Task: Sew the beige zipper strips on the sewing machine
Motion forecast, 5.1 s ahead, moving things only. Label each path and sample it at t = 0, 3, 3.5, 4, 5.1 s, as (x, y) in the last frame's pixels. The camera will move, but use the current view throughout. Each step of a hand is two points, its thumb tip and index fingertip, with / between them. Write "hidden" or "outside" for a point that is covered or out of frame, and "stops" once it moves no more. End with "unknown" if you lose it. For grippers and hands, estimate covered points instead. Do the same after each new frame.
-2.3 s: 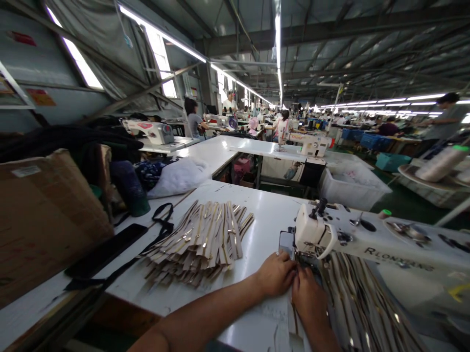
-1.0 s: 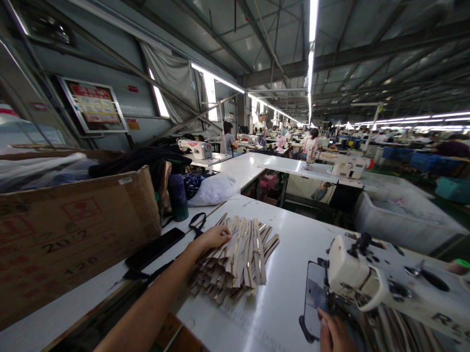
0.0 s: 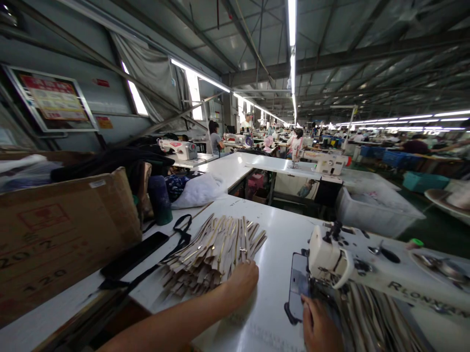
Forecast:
beige zipper strip: hidden hidden hidden (290, 298) (303, 303)

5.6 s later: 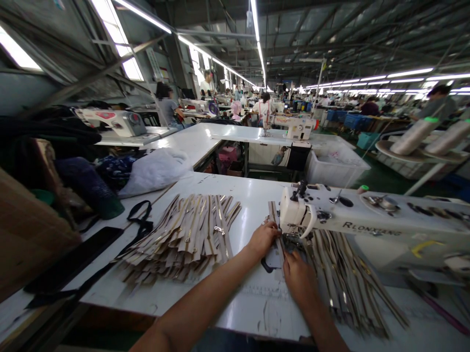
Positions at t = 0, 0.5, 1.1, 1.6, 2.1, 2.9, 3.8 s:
beige zipper strip: (279, 241) (281, 240) (282, 241) (284, 244) (285, 248) (286, 248) (280, 229)
right hand: (289, 259)/(283, 250) (289, 257)/(284, 248) (288, 258)/(284, 250) (288, 258)/(283, 251) (291, 268)/(287, 265) (289, 263)/(285, 262) (288, 260)/(285, 250)

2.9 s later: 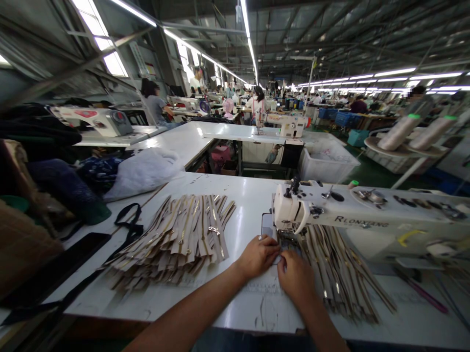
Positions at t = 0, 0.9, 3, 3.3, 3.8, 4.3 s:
beige zipper strip: (281, 244) (275, 226) (279, 268) (282, 285) (283, 292) (284, 294)
left hand: (278, 253)/(284, 252) (276, 253)/(280, 236) (278, 251)/(279, 245) (278, 252)/(279, 251) (279, 251)/(283, 248) (280, 249)/(281, 247)
right hand: (284, 259)/(281, 258) (283, 256)/(280, 247) unknown

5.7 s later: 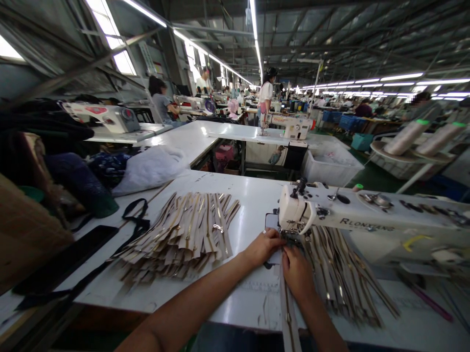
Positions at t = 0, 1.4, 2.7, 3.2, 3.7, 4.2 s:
beige zipper strip: (286, 298) (287, 282) (271, 260) (225, 216) (222, 228) (220, 226)
left hand: (284, 247)/(289, 244) (280, 249)/(284, 250) (269, 265)/(276, 254) (218, 219)/(224, 216) (216, 221)/(220, 220) (275, 265)/(275, 270)
right hand: (287, 254)/(283, 249) (288, 249)/(280, 246) (276, 256)/(270, 247) (274, 258)/(269, 250) (274, 262)/(268, 254) (371, 277)/(373, 274)

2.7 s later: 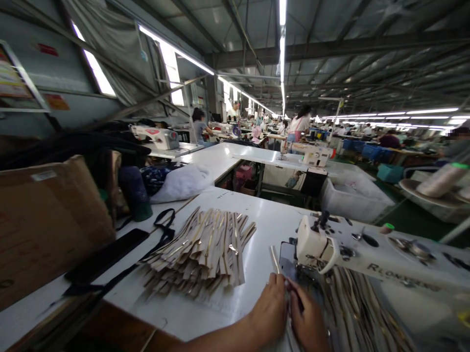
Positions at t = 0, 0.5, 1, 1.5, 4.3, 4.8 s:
beige zipper strip: (285, 298) (243, 238) (238, 250) stops
beige zipper strip: hidden hidden hidden (404, 341) (276, 288) (276, 283)
left hand: (284, 304)/(292, 292) (238, 241)/(243, 238) (234, 243)/(238, 242) (291, 305)/(290, 311) (282, 261)/(284, 269) (282, 262)/(281, 269)
right hand: (292, 293)/(286, 282) (291, 296)/(285, 285) (291, 300)/(284, 289) (415, 351)/(418, 349) unknown

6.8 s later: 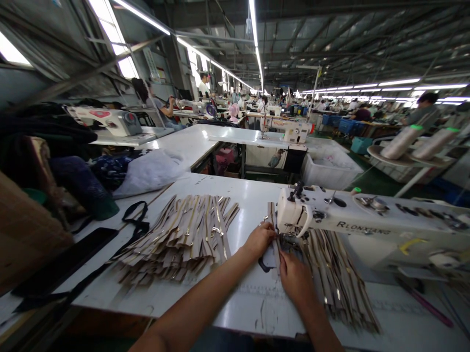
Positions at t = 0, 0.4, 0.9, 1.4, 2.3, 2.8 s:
left hand: (276, 236)/(279, 241) (278, 234)/(280, 238) (278, 233)/(280, 237) (277, 245)/(278, 241) (280, 255)/(286, 254) (277, 258)/(285, 256)
right hand: (285, 258)/(279, 251) (286, 257)/(281, 247) (286, 256)/(281, 246) (286, 258)/(281, 250) (287, 268)/(283, 268) (286, 267)/(283, 267)

